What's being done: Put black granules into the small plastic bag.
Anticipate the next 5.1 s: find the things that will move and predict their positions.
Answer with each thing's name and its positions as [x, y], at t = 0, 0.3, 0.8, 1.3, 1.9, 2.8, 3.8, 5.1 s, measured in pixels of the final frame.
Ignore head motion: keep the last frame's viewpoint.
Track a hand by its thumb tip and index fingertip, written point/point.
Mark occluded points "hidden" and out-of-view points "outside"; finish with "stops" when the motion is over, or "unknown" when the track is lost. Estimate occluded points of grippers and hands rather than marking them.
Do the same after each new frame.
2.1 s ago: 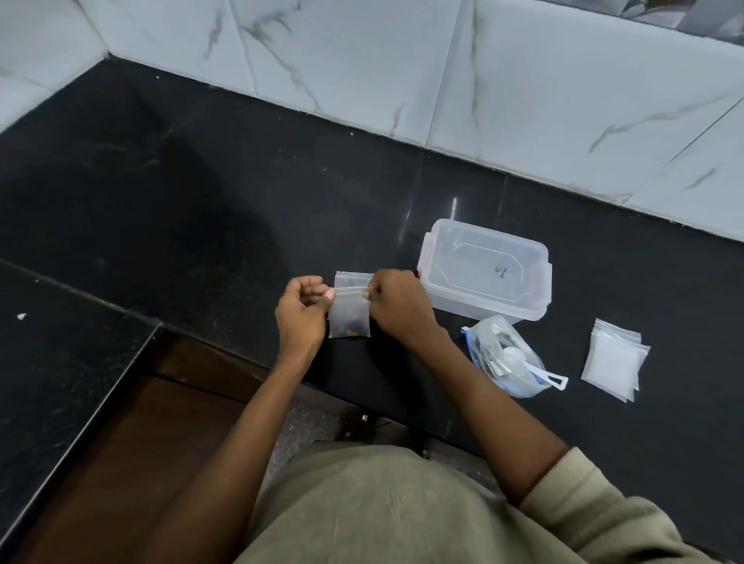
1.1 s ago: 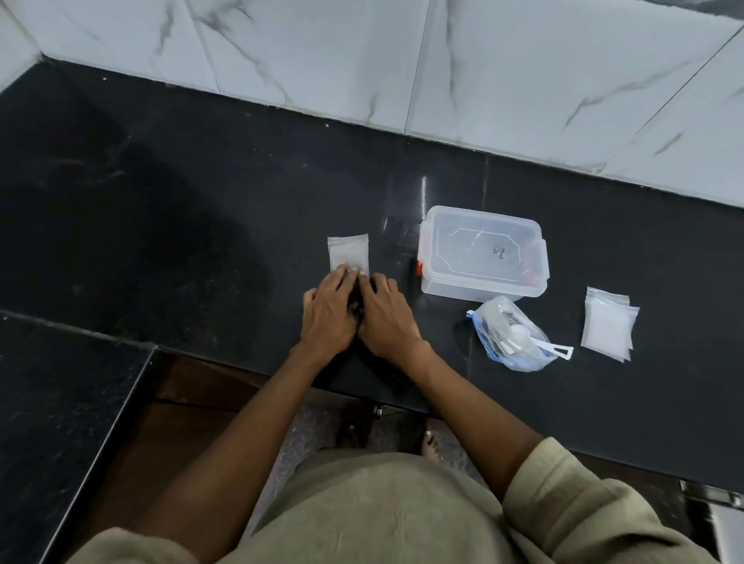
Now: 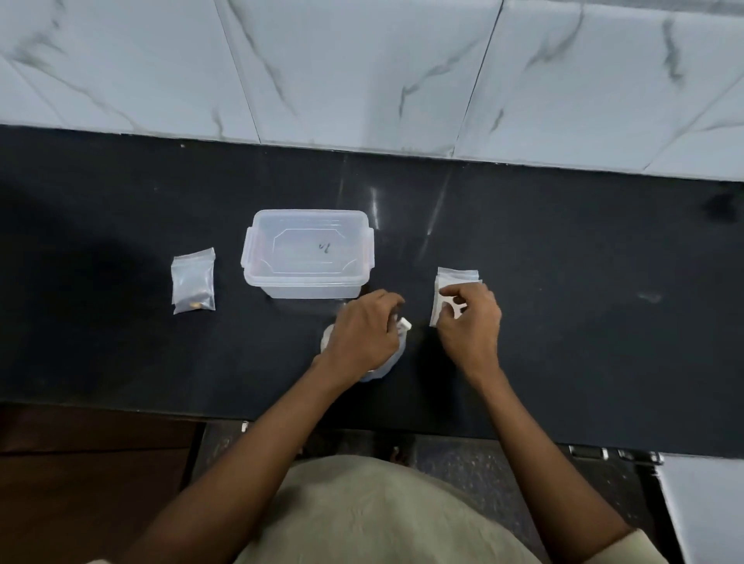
small clear zip bag: [451, 299] [452, 302] [444, 314] [384, 298] [322, 311] [313, 337] [314, 321] [315, 323]
white plastic measuring scoop: [402, 326] [402, 326] [402, 326] [402, 326] [402, 326] [367, 330] [363, 326] [369, 336]
open plastic bag of granules: [370, 351] [370, 351] [381, 347] [359, 349] [359, 349] [351, 344] [343, 339] [341, 347]
left hand: [393, 312]/[400, 299] [392, 317]/[398, 310] [389, 348]/[392, 333] [401, 332]/[362, 264] [331, 317]/[328, 296] [331, 335]/[301, 328] [333, 337]/[312, 315] [334, 349]/[339, 337]
right hand: [449, 307]/[444, 293] [464, 314]/[471, 287] [464, 306]/[464, 295] [416, 301]/[417, 296] [299, 328]/[305, 339] [383, 331]/[378, 317] [370, 343]/[369, 344] [366, 356]/[365, 353]

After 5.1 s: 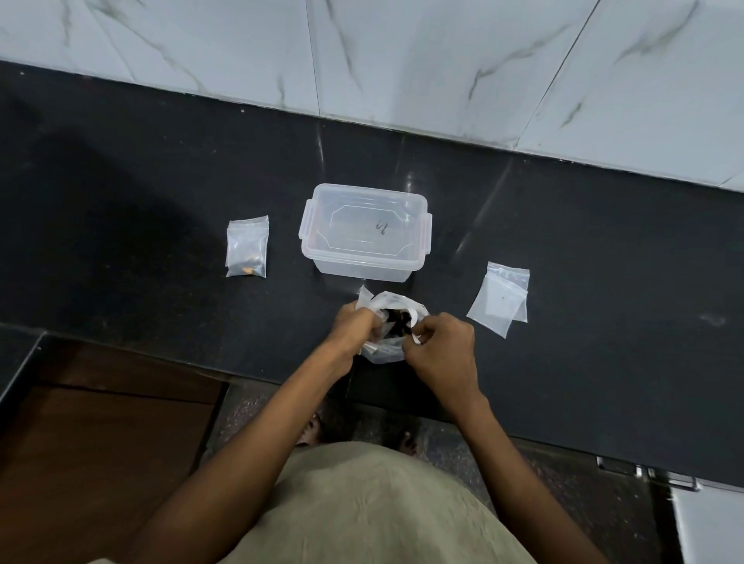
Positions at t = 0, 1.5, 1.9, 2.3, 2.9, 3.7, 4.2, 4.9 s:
white plastic measuring scoop: [412, 322] [401, 316] [401, 317] [404, 323] [401, 325] [402, 320] [391, 299] [375, 305]
left hand: [383, 330]/[387, 319] [377, 299]/[367, 295] [381, 329]/[367, 325] [376, 335]/[375, 326] [379, 325]/[384, 320] [386, 329]/[364, 308] [376, 316]/[346, 292] [384, 316]/[367, 287]
right hand: [413, 341]/[412, 338] [420, 338]/[418, 340] [416, 340]/[417, 343] [411, 343]/[408, 339] [411, 331]/[413, 337] [416, 334]/[417, 335] [412, 317]/[410, 315] [393, 321]/[393, 315]

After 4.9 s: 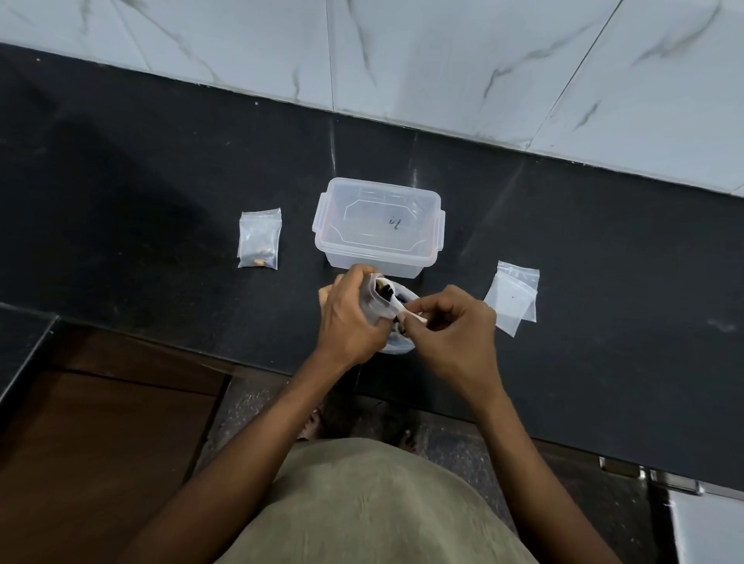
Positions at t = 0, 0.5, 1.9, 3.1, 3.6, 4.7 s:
small clear zip bag: [372, 301] [365, 290] [352, 287] [374, 299] [371, 299] [360, 300]
white plastic measuring scoop: [392, 298] [378, 283] [415, 298] [411, 315] [416, 312] [408, 307]
left hand: [396, 310]/[381, 281] [392, 300]/[365, 278] [369, 292]/[365, 279] [394, 317]/[375, 295] [386, 318]/[374, 296] [380, 311]/[362, 290]
right hand: [407, 315]/[408, 308] [398, 311]/[401, 312] [430, 309]/[434, 310] [414, 327]/[412, 325] [425, 325]/[426, 327] [428, 324]/[428, 323]

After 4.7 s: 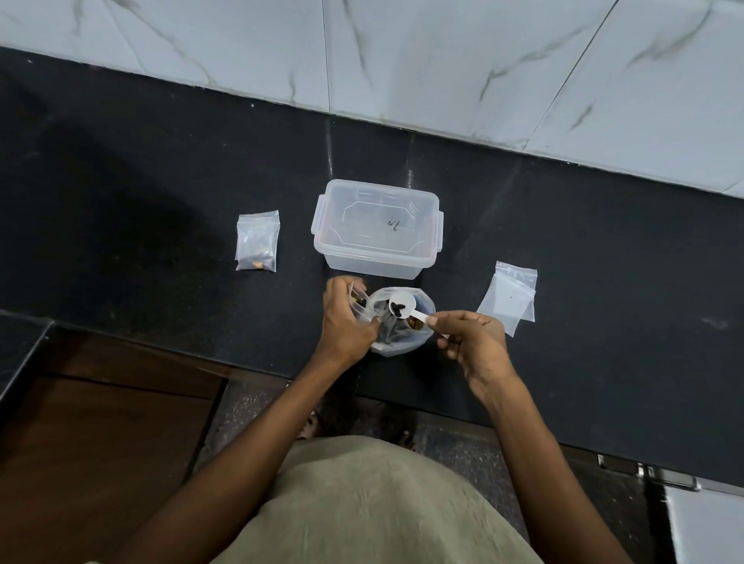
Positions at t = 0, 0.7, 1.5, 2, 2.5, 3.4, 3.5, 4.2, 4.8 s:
small clear zip bag: [360, 301] [354, 290] [346, 280] [322, 281] [344, 281] [321, 275] [311, 277] [323, 283] [328, 292]
white plastic measuring scoop: [409, 308] [361, 285] [403, 284] [407, 314] stops
open plastic bag of granules: [400, 323] [384, 323] stops
left hand: [380, 312]/[362, 292] [389, 294]/[355, 276] [368, 281]/[343, 259] [349, 281]/[320, 261] [374, 287]/[344, 259] [302, 251]/[302, 252] [295, 245]/[295, 245] [312, 256]/[316, 256] [313, 267]/[316, 269]
right hand: [429, 325]/[428, 324] [383, 312]/[384, 309] [421, 299]/[424, 301] [417, 326]/[418, 330] [376, 296]/[376, 291] [331, 259]/[331, 259] [314, 259]/[319, 258] [316, 263]/[322, 265] [324, 270]/[324, 273]

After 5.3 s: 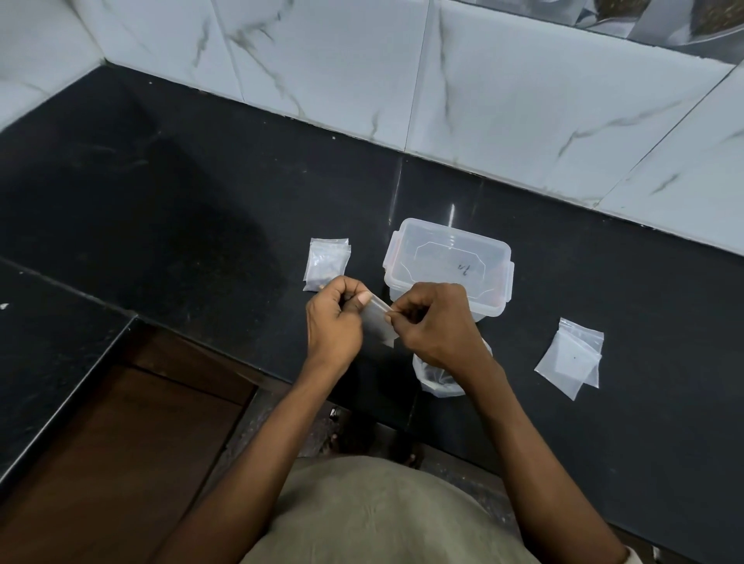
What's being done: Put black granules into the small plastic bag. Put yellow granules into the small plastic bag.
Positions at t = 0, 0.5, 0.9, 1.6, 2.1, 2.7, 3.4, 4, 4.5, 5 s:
small clear zip bag: [380, 319] [376, 311] [363, 307] [319, 281] [323, 273] [320, 281] stops
small clear zip bag: [567, 364] [567, 364] [567, 364] [567, 364] [567, 364] [567, 364] [567, 364] [567, 364] [571, 357] [556, 349]
white plastic measuring scoop: [466, 358] [466, 358] [466, 358] [466, 358] [466, 358] [466, 358] [466, 358] [481, 367] [486, 372] [487, 371]
open plastic bag of granules: [443, 371] [443, 371] [443, 371] [443, 371] [443, 371] [459, 367] [461, 369] [481, 375] [476, 381] [476, 381]
left hand: [360, 297]/[367, 299] [351, 285]/[360, 288] [338, 284]/[345, 287] [297, 282]/[292, 264] [318, 308]/[326, 286] [415, 370]/[429, 366] [434, 337]/[429, 343] [457, 362]/[476, 361] [461, 354]/[480, 354] [473, 351]/[484, 351]
right hand: [394, 317]/[390, 315] [397, 309]/[393, 311] [393, 311]/[389, 315] [337, 275]/[344, 261] [336, 278]/[344, 278] [466, 381]/[466, 360] [466, 379]/[464, 356] [496, 374]/[504, 354] [549, 379]/[559, 355] [559, 358]/[585, 345]

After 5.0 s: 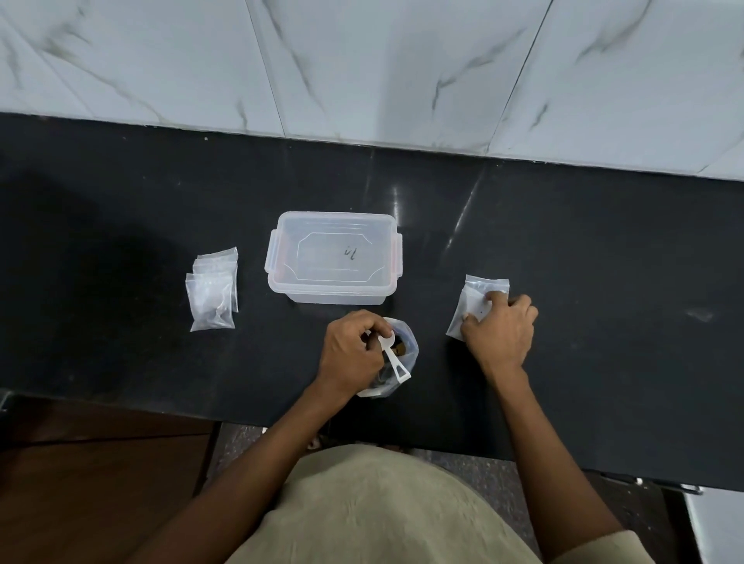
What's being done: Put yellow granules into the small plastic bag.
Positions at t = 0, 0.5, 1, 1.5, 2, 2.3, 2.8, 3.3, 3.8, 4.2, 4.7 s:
small clear zip bag: [472, 306] [444, 310] [392, 315] [373, 330] [342, 328] [352, 336] [344, 328] [335, 319] [341, 316] [323, 327] [335, 330]
white plastic measuring scoop: [392, 352] [392, 357] [389, 379] [384, 362] [380, 349] [383, 354] [386, 353] [371, 364] [369, 352] stops
open plastic bag of granules: [389, 358] [389, 358] [389, 358] [389, 358] [389, 358] [376, 362] [370, 365] [361, 360] stops
left hand: [376, 335]/[385, 333] [386, 326]/[392, 314] [410, 319]/[396, 289] [382, 334]/[375, 313] [353, 336]/[329, 322] [368, 354]/[333, 331] [348, 344]/[330, 327] [349, 326]/[332, 316] [353, 328]/[341, 320] [364, 343]/[317, 323] [349, 334]/[325, 328]
right hand: [468, 317]/[491, 297] [472, 307]/[471, 304] [390, 311]/[382, 305] [387, 336]/[364, 320] [390, 363]/[404, 350] [387, 377]/[387, 373] [403, 368]/[406, 374] [395, 387]/[392, 388] [390, 375]/[391, 380] [390, 367]/[388, 368] [384, 378]/[388, 383]

